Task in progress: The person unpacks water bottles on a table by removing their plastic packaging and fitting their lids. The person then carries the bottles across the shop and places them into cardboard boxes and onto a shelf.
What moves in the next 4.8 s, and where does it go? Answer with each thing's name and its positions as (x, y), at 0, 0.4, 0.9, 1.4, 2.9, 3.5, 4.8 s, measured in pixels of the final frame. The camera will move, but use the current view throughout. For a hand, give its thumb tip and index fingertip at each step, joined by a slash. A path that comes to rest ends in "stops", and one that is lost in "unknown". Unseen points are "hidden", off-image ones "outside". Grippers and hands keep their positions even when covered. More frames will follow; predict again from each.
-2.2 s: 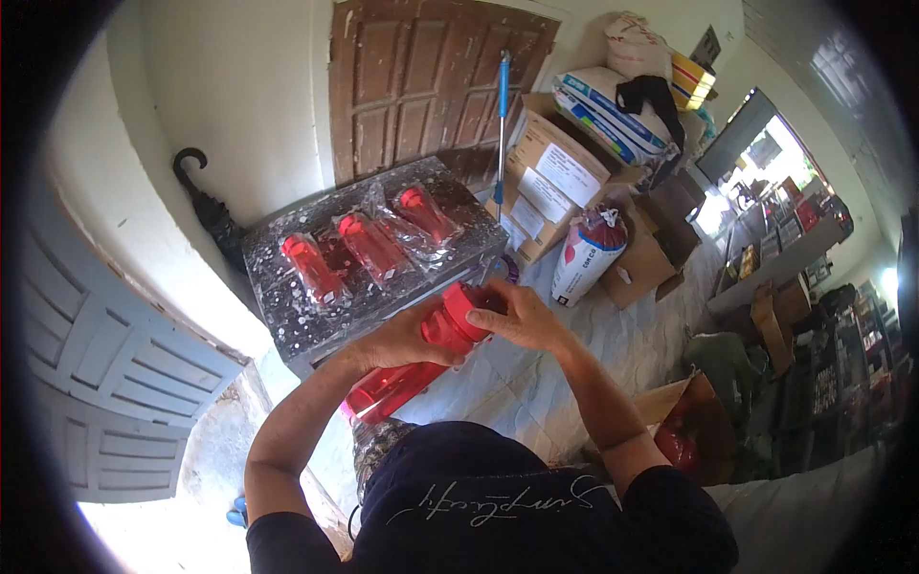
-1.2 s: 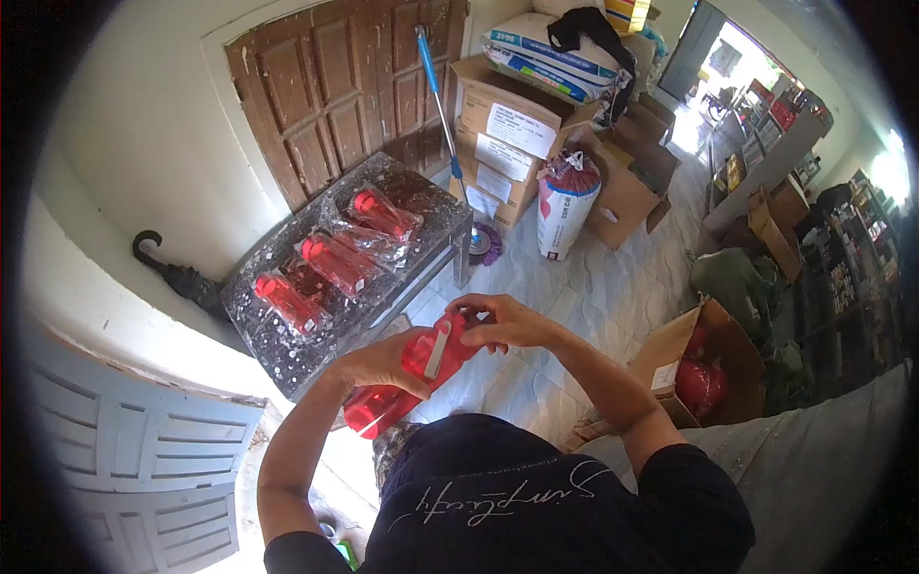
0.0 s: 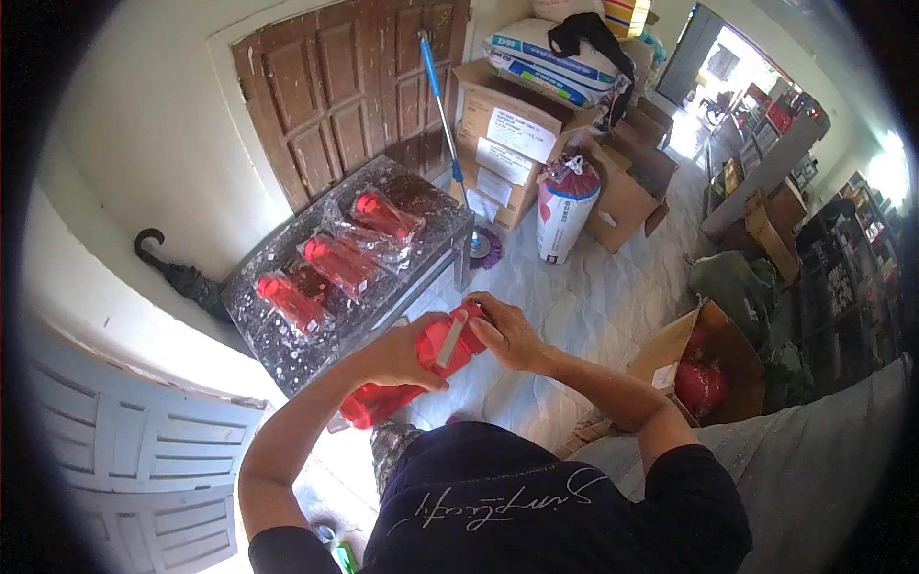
red water bottle: (414, 367) (407, 382) (421, 370) (378, 360) (455, 255) (428, 206) (388, 164)
clear plastic bag: (362, 241) (362, 241) (362, 241) (362, 241) (355, 207) (357, 186) (373, 145)
left hand: (444, 397)/(450, 331) (433, 403)/(444, 343) (447, 386)/(434, 319) (399, 375)/(376, 325) (401, 224)/(407, 213) (367, 183)/(374, 180) (368, 166)/(365, 154)
right hand: (471, 322)/(467, 304) (454, 347)/(442, 319) (444, 317)/(441, 309) (390, 318)/(392, 308) (496, 249)/(493, 254) (470, 206)/(464, 214) (389, 193)/(413, 182)

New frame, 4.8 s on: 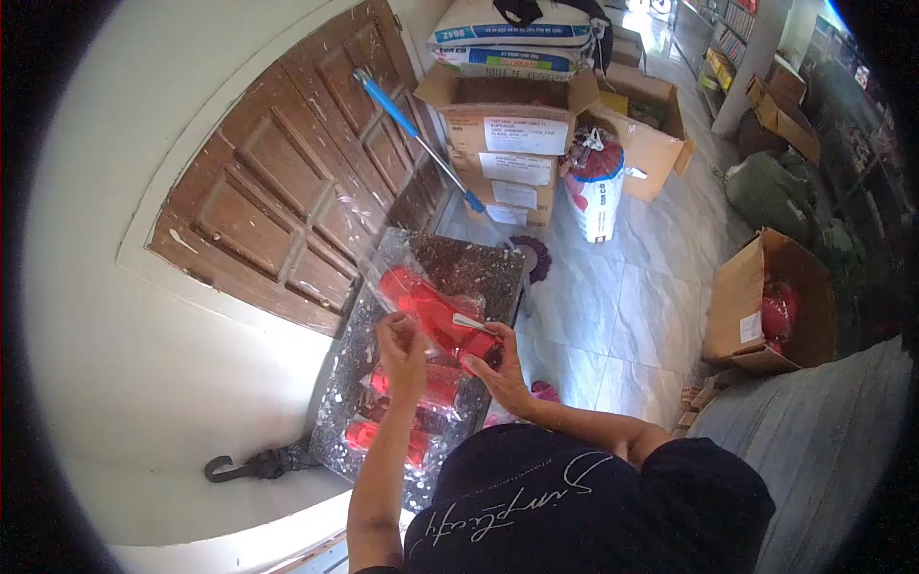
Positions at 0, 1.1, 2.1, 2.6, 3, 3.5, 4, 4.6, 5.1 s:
red water bottle: (442, 317) (441, 352) (444, 385) (432, 380) (434, 376) (422, 393) (395, 385) (417, 400) (407, 419)
clear plastic bag: (398, 280) (427, 348) (437, 371) (430, 361) (424, 343) (364, 345) (368, 354) (400, 370) (403, 397)
left hand: (418, 332)/(405, 316) (409, 362)/(400, 350) (383, 377)/(379, 368) (378, 360)/(373, 350) (423, 382)/(380, 355) (412, 380)/(386, 350) (364, 367)/(354, 345) (355, 370)/(362, 370) (367, 411)/(376, 379)
right hand: (468, 360)/(485, 326) (442, 372)/(433, 319) (462, 363)/(458, 354) (446, 393)/(427, 360) (437, 358)/(440, 352) (393, 366)/(392, 352) (383, 353)/(378, 353) (433, 423)/(405, 375) (422, 436)/(372, 375)

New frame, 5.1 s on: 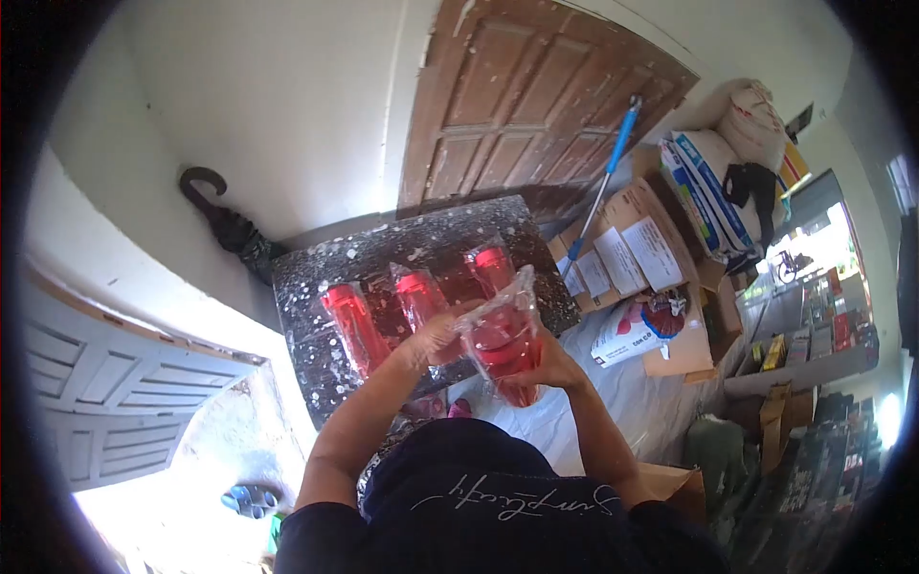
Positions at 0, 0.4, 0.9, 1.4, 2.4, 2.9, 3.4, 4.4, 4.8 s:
red water bottle: (507, 356) (458, 346) (501, 394) (641, 412) (761, 417) (772, 424) (793, 409) (805, 338) (814, 299)
clear plastic bag: (501, 333) (457, 336) (504, 382) (646, 403) (763, 416) (773, 423) (795, 408) (806, 337) (815, 298)
red water bottle in plastic wrap: (356, 329) (356, 329) (358, 327) (488, 318) (751, 380) (777, 407) (792, 393) (802, 327) (807, 293)
left hand: (490, 318)/(501, 299) (426, 327)/(434, 322) (377, 329)/(340, 332) (504, 339)/(482, 304) (750, 389)/(750, 377) (781, 408)/(773, 402) (804, 378)/(804, 379) (808, 312)/(808, 315) (811, 279)/(811, 282)
right hand: (504, 380)/(516, 297) (459, 354)/(460, 312) (505, 388)/(513, 363) (652, 407)/(652, 384) (770, 421)/(763, 413) (779, 426)/(772, 419) (795, 393)/(787, 389) (810, 334)/(804, 330) (818, 297)/(814, 295)

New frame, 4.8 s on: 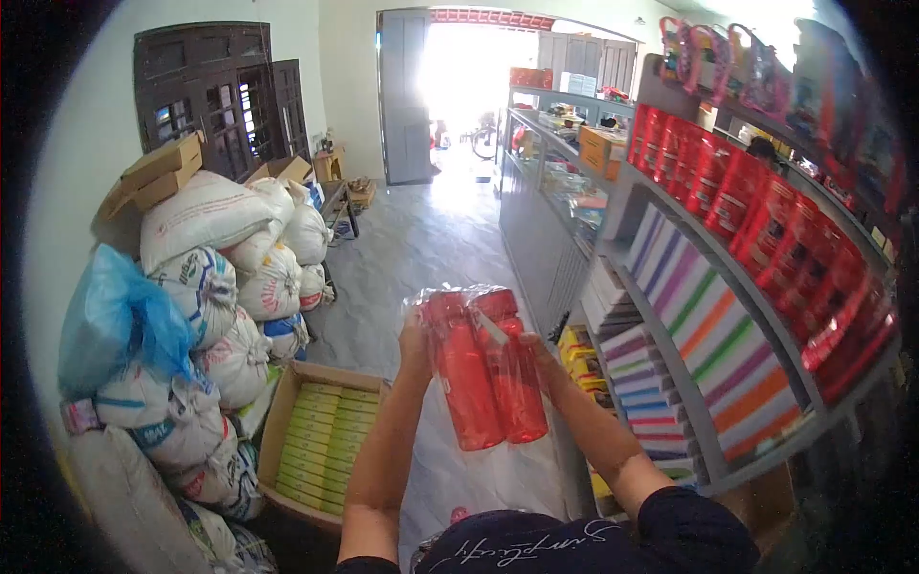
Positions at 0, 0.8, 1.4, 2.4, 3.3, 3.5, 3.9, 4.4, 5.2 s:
red water bottle: (510, 366) (442, 206) (406, 182) (346, 161) (271, 165) (270, 172) (268, 180) (287, 147) hidden
clear plastic bag: (507, 356) (441, 205) (405, 182) (346, 165) (269, 172) (268, 181) (266, 189) hidden hidden
red water bottle in plastic wrap: (462, 370) (419, 194) (387, 169) (337, 155) (267, 159) (265, 172) (267, 168) (285, 150) hidden
left hand: (413, 304)/(436, 298) (415, 188)/(420, 191) (384, 170)/(390, 173) (329, 163)/(333, 166) (254, 167)/(249, 174) (254, 180)/(248, 191) (262, 182)/(252, 184) (339, 191)/(336, 193) (408, 187)/(408, 192)
right hand: (518, 334)/(492, 339) (440, 192)/(433, 201) (404, 171)/(405, 178) (342, 160)/(339, 168) (262, 165)/(261, 173) (259, 174)/(259, 184) (261, 184)/(260, 192) (289, 158)/(287, 158) (358, 223)/(350, 226)

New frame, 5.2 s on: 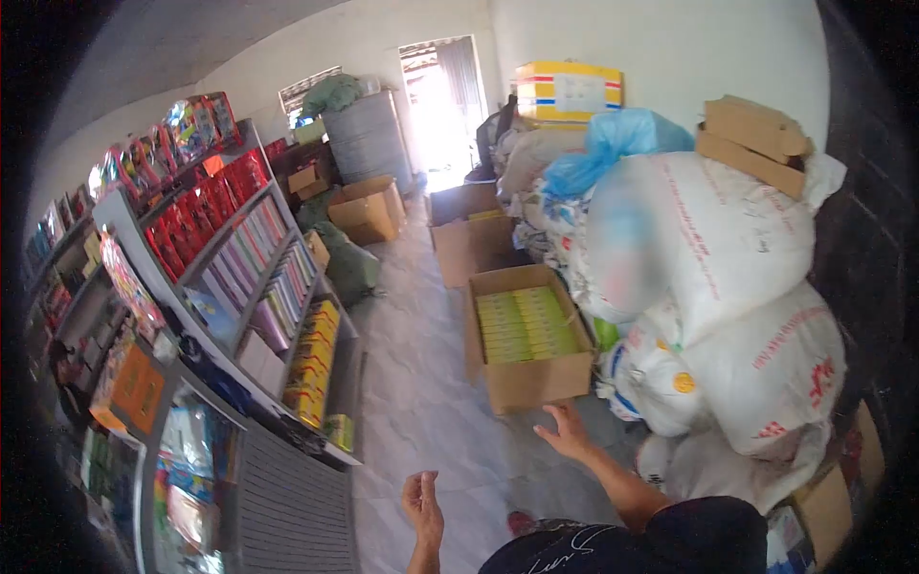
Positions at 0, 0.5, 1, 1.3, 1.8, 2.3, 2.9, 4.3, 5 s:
left hand: (427, 475)/(432, 475) (318, 387)/(298, 379) (325, 218)/(326, 222) (340, 192)/(335, 190) (327, 189)/(321, 191) (361, 152)/(362, 154) (366, 157)/(364, 158) (437, 138)/(438, 139) (472, 130)/(474, 129)
right hand: (538, 428)/(545, 408) (414, 323)/(427, 297) (390, 191)/(391, 187) (394, 179)/(398, 164) (377, 174)/(381, 168) (398, 147)/(399, 144) (394, 147)/(398, 145) (453, 139)/(457, 141) (484, 133)/(491, 135)

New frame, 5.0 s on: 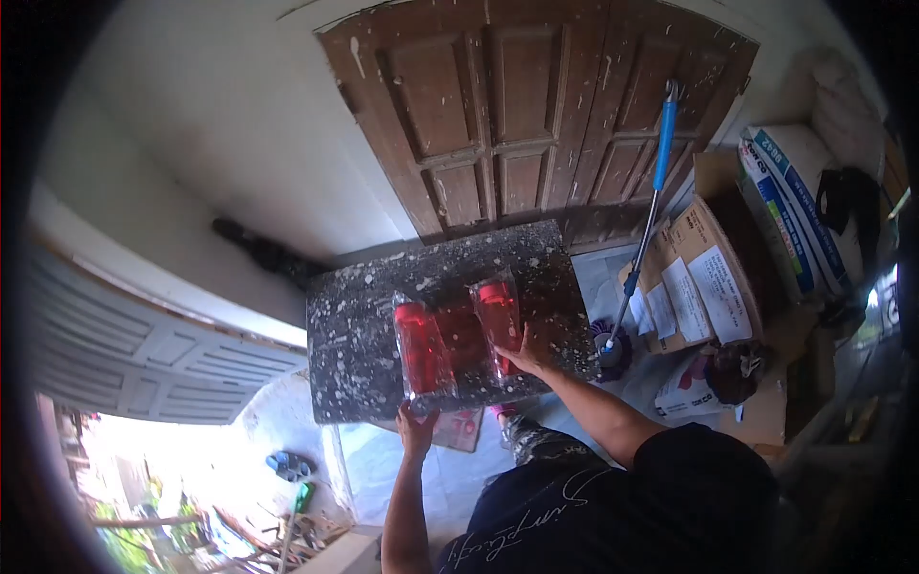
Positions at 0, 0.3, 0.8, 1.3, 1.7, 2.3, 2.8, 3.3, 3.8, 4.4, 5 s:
red water bottle in plastic wrap: (500, 326) (498, 325) (504, 345) (624, 423) (717, 466) (779, 489) (798, 511) (817, 511) (852, 474) (869, 444) (884, 383)
left hand: (437, 412)/(406, 399) (432, 368)/(391, 356) (454, 328)/(454, 322) (636, 427)/(645, 408) (743, 490)/(750, 463) (801, 495)/(805, 483) (813, 522)/(817, 510) (830, 522)/(832, 513) unknown
right hand: (496, 350)/(530, 317) (487, 356)/(523, 334) (502, 367)/(493, 362) (648, 477)/(612, 453) (708, 537)/(705, 511) (768, 534)/(768, 518) (787, 543)/(785, 531) (810, 534)/(805, 531) unknown

